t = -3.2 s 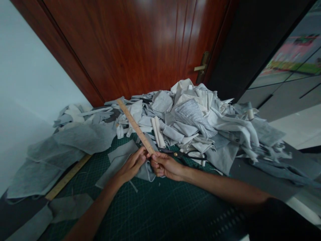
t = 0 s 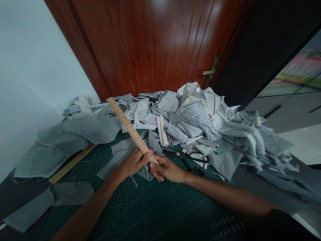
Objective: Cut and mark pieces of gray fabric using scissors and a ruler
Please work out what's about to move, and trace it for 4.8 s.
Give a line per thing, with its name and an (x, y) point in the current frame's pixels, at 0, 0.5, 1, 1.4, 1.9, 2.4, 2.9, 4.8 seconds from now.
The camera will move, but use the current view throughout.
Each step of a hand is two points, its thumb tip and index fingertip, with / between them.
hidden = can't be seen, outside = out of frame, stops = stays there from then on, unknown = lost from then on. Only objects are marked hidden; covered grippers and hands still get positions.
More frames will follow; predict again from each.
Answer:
light wooden ruler: (134, 133) (137, 136) (143, 151) (144, 150) (128, 141) (134, 143) (134, 142) (159, 127)
notched gray fabric piece: (122, 156) (122, 156) (122, 156) (122, 156) (138, 161) (138, 161) (138, 162) (142, 156)
left hand: (150, 153)/(153, 156) (151, 153)/(154, 154) (145, 144)/(150, 147) (147, 145)/(152, 146) (131, 139)/(139, 135) (136, 140)/(142, 145) (137, 140)/(141, 147) (137, 153)/(140, 155)
right hand: (150, 164)/(149, 167) (151, 162)/(149, 166) (147, 180)/(152, 189) (146, 177)/(143, 178) (152, 165)/(148, 168) (150, 170)/(143, 172) (150, 170)/(144, 172) (163, 142)/(152, 146)

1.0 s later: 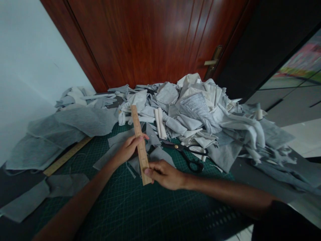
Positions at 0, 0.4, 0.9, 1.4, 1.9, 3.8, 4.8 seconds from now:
light wooden ruler: (140, 144) (141, 143) (125, 134) (130, 136) (130, 135) (157, 119) (154, 121)
notched gray fabric piece: (123, 146) (123, 146) (134, 153) (134, 154) (135, 154) (137, 148) hidden
left hand: (142, 136)/(147, 140) (144, 138)/(150, 139) (127, 131)/(136, 128) (133, 132)/(139, 138) (134, 133)/(138, 140) (133, 145)/(136, 147) unknown
right hand: (144, 172)/(149, 181) (142, 169)/(140, 171) (149, 157)/(145, 161) (147, 163)/(140, 165) (146, 162)/(140, 164) (160, 134)/(149, 139) unknown

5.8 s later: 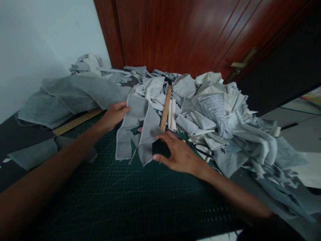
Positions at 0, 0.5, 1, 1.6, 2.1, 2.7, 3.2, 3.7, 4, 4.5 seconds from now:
notched gray fabric piece: (138, 119) (136, 122) (139, 136) (140, 142) stops
left hand: (132, 111)/(134, 112) (129, 108)/(130, 107) (127, 113)/(124, 101) (151, 132)/(149, 139) (143, 129)/(141, 136) (142, 125)/(141, 132) (141, 125)/(148, 120) (146, 130)/(150, 126) (148, 131)/(153, 125) (149, 131)/(154, 128)
right hand: (152, 158)/(153, 141) (156, 142)/(156, 152) (161, 176)/(156, 185) (187, 140)/(185, 141) (190, 150)/(190, 146) (189, 145)/(189, 146) (192, 144)/(192, 146) (191, 144)/(191, 146) (189, 144)/(189, 147) (189, 144)/(189, 147)

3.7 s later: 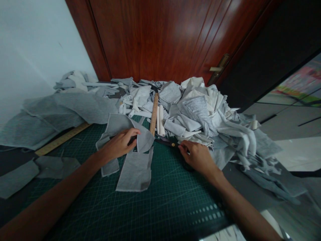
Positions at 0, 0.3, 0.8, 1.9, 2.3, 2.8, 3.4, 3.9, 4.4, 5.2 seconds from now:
light wooden ruler: (154, 116) (154, 116) (154, 116) (154, 116) (154, 116) (154, 116) (154, 116) (151, 114) (148, 119) (153, 119)
notched gray fabric piece: (129, 151) (129, 151) (128, 152) (128, 153) (129, 153) (129, 152) (121, 150) stops
left hand: (135, 139)/(139, 135) (137, 140)/(142, 134) (138, 140)/(143, 136) (138, 140)/(143, 137) (138, 140)/(143, 137) (138, 140)/(143, 137) (127, 128)/(128, 127) (129, 129)/(129, 128) (128, 129)/(128, 129) (126, 128)/(127, 127)
right hand: (180, 147)/(181, 149) (179, 147)/(179, 150) (178, 147)/(179, 150) (178, 148)/(179, 150) (178, 148)/(179, 151) (177, 146)/(178, 150) (152, 138)/(149, 131) (147, 135)/(144, 133) (145, 129)/(141, 131) (144, 133)/(142, 131)

